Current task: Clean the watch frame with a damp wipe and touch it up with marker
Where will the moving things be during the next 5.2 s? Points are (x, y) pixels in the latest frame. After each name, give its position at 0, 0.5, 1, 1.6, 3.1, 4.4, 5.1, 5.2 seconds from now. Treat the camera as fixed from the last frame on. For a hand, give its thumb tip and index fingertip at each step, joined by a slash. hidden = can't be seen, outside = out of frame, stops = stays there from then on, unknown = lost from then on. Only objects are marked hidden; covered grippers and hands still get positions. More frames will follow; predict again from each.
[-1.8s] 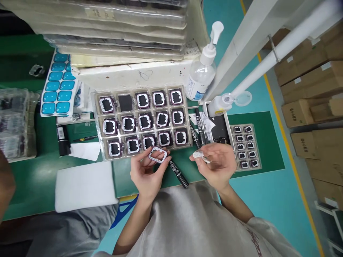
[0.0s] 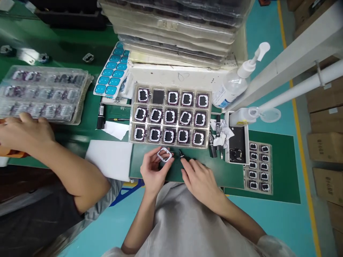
black marker pen: (185, 163) (199, 171) (184, 159) (186, 157) (181, 160) (185, 157) (182, 161) (181, 161)
purple and white watch frame: (165, 154) (174, 154) stops
left hand: (173, 158)/(161, 149) (181, 160)/(173, 147) (180, 158)/(174, 147) (179, 157)/(174, 147) (177, 158)/(174, 148) (177, 158)/(175, 149) (180, 161)/(174, 149) (180, 161)/(174, 148)
right hand: (185, 171)/(181, 162) (196, 177)/(195, 169) (179, 156)/(181, 158) (180, 155)/(181, 157) (175, 156)/(177, 165) (177, 155)/(178, 161) (176, 159)/(174, 162) (176, 159)/(174, 162)

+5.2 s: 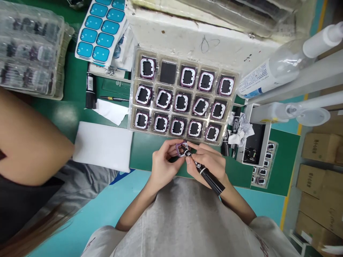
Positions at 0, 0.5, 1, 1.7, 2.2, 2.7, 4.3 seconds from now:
black marker pen: (205, 172) (214, 181) (218, 183) (232, 193) (229, 182) (226, 181) (228, 166)
purple and white watch frame: (182, 149) (181, 153) (184, 153) (189, 156) (172, 82) hidden (169, 72)
purple and white watch frame: (188, 77) (188, 77) (188, 77) (188, 77) (188, 77) (191, 77) (194, 158)
left hand: (189, 157)/(182, 142) (190, 161)/(181, 145) (190, 159)/(185, 146) (199, 167)/(187, 150) (177, 95)/(177, 67) (188, 82)/(191, 69) (203, 175)/(199, 149)
right hand: (187, 158)/(188, 164) (192, 165)/(194, 173) (199, 169)/(200, 176) (214, 178)/(218, 183) (214, 171)/(218, 166) (215, 166)/(216, 165) (220, 162)/(220, 157)

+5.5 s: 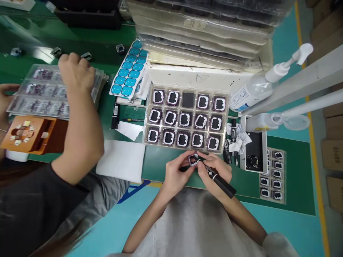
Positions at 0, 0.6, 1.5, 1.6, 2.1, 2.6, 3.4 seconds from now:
black marker pen: (215, 177) (215, 178) (216, 184) (215, 186) (213, 187) (220, 187) (237, 185)
left hand: (195, 165)/(194, 152) (195, 164)/(196, 153) (195, 167)/(195, 155) (195, 168)/(195, 155) (194, 167)/(195, 154) (199, 172)/(195, 155) (195, 161)/(192, 147)
right hand: (199, 162)/(201, 168) (199, 162)/(201, 169) (198, 166)/(200, 175) (198, 167)/(199, 175) (197, 167)/(198, 175) (201, 169)/(204, 175) (218, 169)/(223, 173)

